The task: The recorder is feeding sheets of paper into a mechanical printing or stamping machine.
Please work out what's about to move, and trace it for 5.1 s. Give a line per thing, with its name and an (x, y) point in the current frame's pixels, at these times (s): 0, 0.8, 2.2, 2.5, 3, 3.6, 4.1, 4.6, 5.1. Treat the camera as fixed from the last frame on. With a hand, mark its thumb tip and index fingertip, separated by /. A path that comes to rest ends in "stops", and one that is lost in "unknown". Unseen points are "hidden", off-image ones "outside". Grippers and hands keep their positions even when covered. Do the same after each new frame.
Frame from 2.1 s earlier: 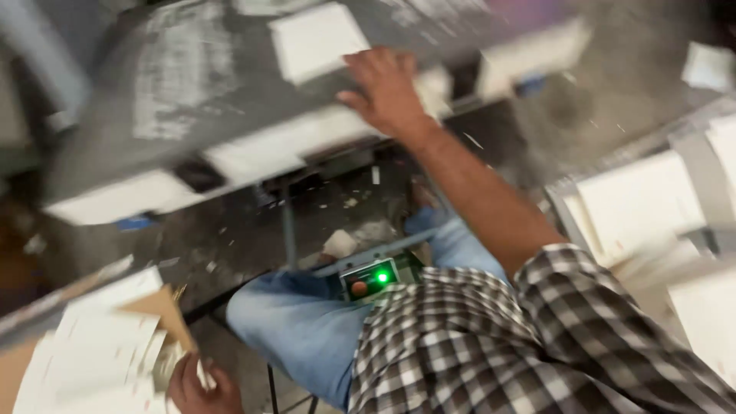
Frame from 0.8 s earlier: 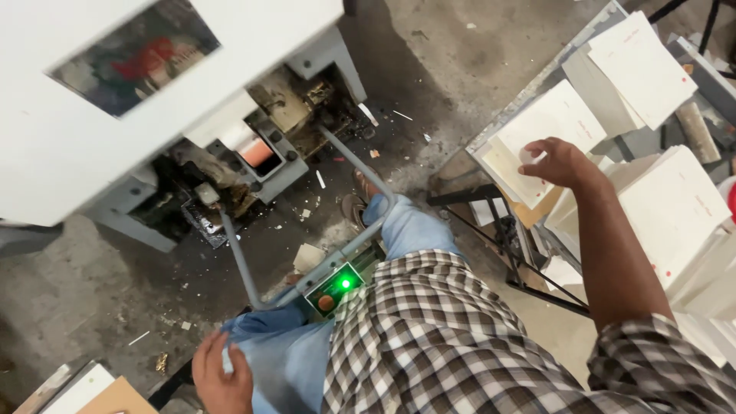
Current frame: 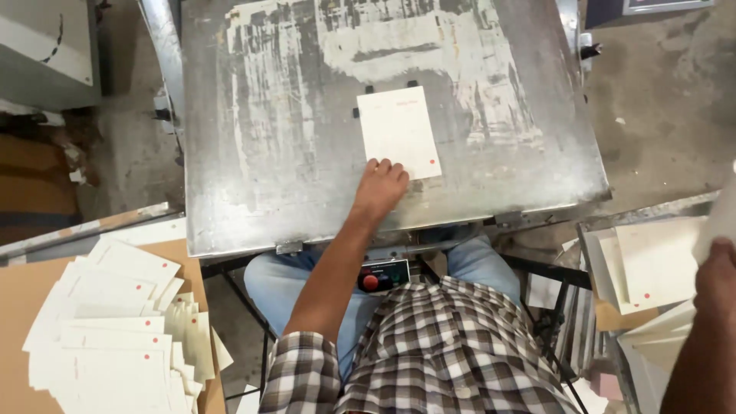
white printed paper sheet: (398, 133) (18, 342) (107, 355) stops
white printed paper sheet: hidden (401, 133) (396, 130) (398, 33) hidden hidden hidden (397, 131) (328, 173)
white printed paper sheet: (661, 262) (661, 262) (661, 262) (661, 262) (666, 242) (674, 244) (691, 252) (700, 190) (424, 145)
left hand: (400, 184)/(397, 173) (56, 404)/(61, 401) (233, 325)/(224, 313) (256, 291)/(253, 284) (283, 275)/(283, 266) (285, 280)/(286, 270) (364, 190)/(368, 179) (401, 180)/(404, 175) (307, 212)/(315, 202)

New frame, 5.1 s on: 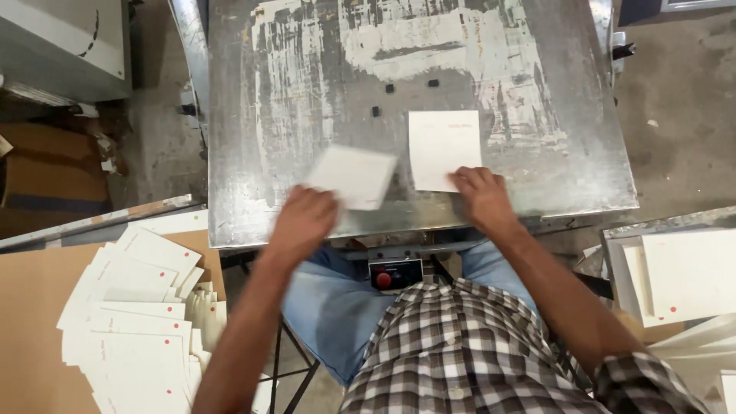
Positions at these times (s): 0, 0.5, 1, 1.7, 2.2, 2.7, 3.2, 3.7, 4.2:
white printed paper sheet: (352, 177) (131, 346) (126, 383) (97, 363) stops
white printed paper sheet: (445, 149) (418, 134) (408, 125) (400, 121) hidden hidden hidden outside (404, 132)
white printed paper sheet: (692, 274) (692, 274) (692, 274) (692, 274) (692, 274) (692, 274) (697, 252) (688, 246) (695, 267)
left hand: (325, 214)/(334, 204) (125, 384)/(126, 396) (231, 350)/(229, 354) (167, 374)/(159, 374) (216, 336)/(208, 328) (245, 272)/(241, 265) (276, 271)/(275, 263) (355, 217)/(360, 206) (402, 181)/(402, 164)
right hand: (467, 195)/(452, 173) (444, 179)/(427, 161) (433, 166)/(422, 159) (406, 174)/(412, 138) (400, 49)/(409, 6) (588, 222)/(600, 220) (624, 266)/(645, 256) (626, 268)/(645, 260) (654, 288)/(656, 276)

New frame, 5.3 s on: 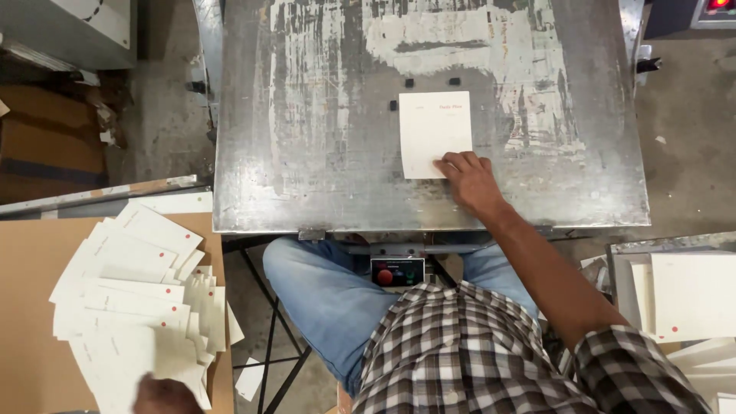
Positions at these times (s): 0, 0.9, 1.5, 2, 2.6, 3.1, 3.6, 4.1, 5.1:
white printed paper sheet: (117, 366) (132, 361) (132, 361) (132, 361) (132, 361) (132, 361) (132, 361) hidden hidden
white printed paper sheet: (436, 135) (433, 136) outside outside outside outside (436, 135) (148, 200) (110, 377)
white printed paper sheet: (697, 296) (697, 296) (697, 296) (704, 278) (701, 277) (717, 284) outside (455, 154) (429, 139)
left hand: (162, 379)/(162, 377) (219, 330)/(201, 320) (294, 283)/(289, 269) (312, 269)/(313, 255) (318, 271)/(319, 256) (415, 183)/(424, 171) (423, 185)/(428, 176) (133, 256)/(130, 255) (192, 355)/(178, 354)
right hand: (457, 180)/(439, 162) (428, 174)/(436, 143) (467, 120)/(481, 92) (626, 272)/(656, 269) (641, 292)/(656, 276) (663, 301)/(669, 287) outside/(732, 269) (469, 204)/(455, 179) (427, 191)/(432, 158)

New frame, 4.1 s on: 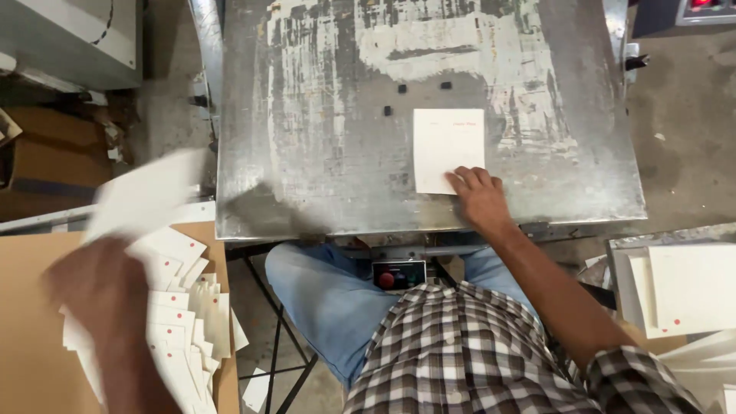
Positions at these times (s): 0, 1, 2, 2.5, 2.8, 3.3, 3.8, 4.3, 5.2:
white printed paper sheet: (147, 201) (115, 381) hidden hidden hidden hidden (145, 364) (145, 364) hidden
white printed paper sheet: (449, 149) (419, 136) hidden hidden hidden hidden (436, 104) (406, 161) (126, 368)
white printed paper sheet: (695, 287) (695, 287) (695, 287) (696, 264) (702, 264) (698, 260) (603, 202) (497, 138) (425, 131)
left hand: (135, 258)/(131, 257) (196, 359)/(183, 359) (318, 268)/(319, 257) (337, 271)/(340, 259) (334, 273)/(337, 262) (359, 255)/(365, 243) (427, 160)/(426, 143) (370, 192)/(376, 185) (180, 371)/(180, 374)
right hand: (465, 199)/(450, 174) (423, 187)/(426, 155) (552, 178)/(563, 170) (624, 277)/(661, 266) (642, 279)/(660, 264) (644, 282)/(657, 267) unknown

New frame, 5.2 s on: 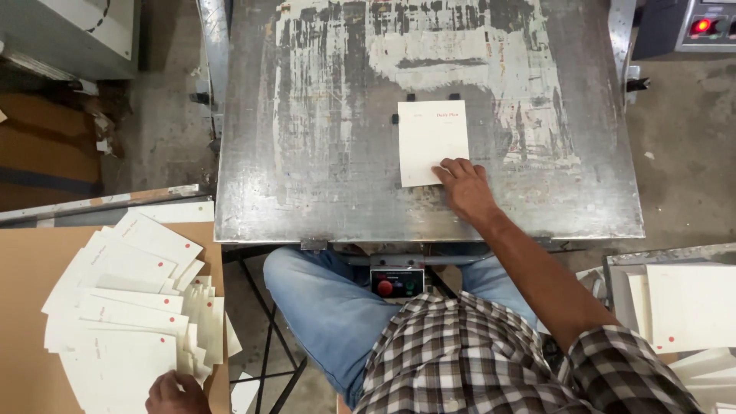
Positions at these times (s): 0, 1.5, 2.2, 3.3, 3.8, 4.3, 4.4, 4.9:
white printed paper sheet: (434, 141) hidden hidden (433, 144) (340, 185) (106, 366) (108, 375) (121, 364)
white printed paper sheet: (693, 307) (693, 307) (700, 277) hidden (468, 170) (427, 145) stops
left hand: (174, 375)/(174, 378) (344, 270)/(347, 259) (345, 272)/(349, 262) (424, 194)/(425, 178) (279, 196)/(276, 197) (146, 387)/(150, 392) (156, 384)/(160, 388) (179, 373)/(170, 374)
right hand: (453, 189)/(437, 168) (575, 225)/(584, 220) (638, 290)/(653, 276) unknown

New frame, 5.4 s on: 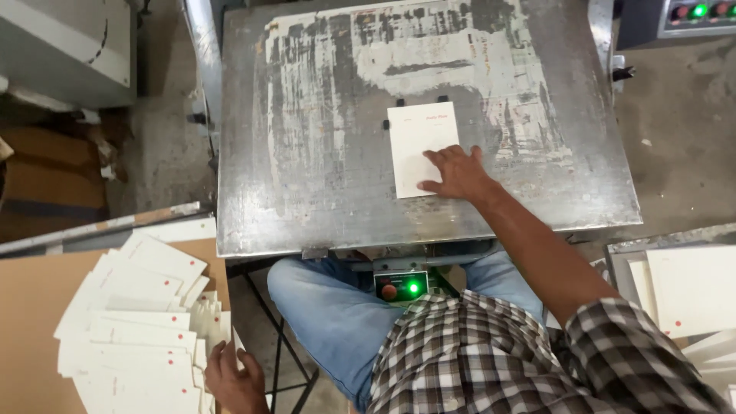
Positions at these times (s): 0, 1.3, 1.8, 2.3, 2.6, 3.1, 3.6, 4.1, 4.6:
white printed paper sheet: (424, 148) hidden hidden (427, 95) (425, 142) (223, 207) (119, 398) (129, 395) (131, 391)
white printed paper sheet: (695, 290) (719, 271) (712, 263) outside outside (451, 158) (421, 140) stops
left hand: (236, 349)/(231, 342) (352, 276)/(356, 265) (354, 270)/(358, 260) (427, 170)/(428, 154) (418, 192)/(421, 183) (195, 254)/(196, 244) (166, 411)/(166, 408) (193, 392)/(179, 394) (235, 341)/(222, 331)
right hand: (423, 187)/(429, 154) (635, 284)/(666, 274) (642, 285)/(656, 271) (709, 299)/(707, 298) outside (473, 206)/(456, 182) (449, 182)/(433, 166) (434, 195)/(433, 165) (418, 158)/(431, 133)

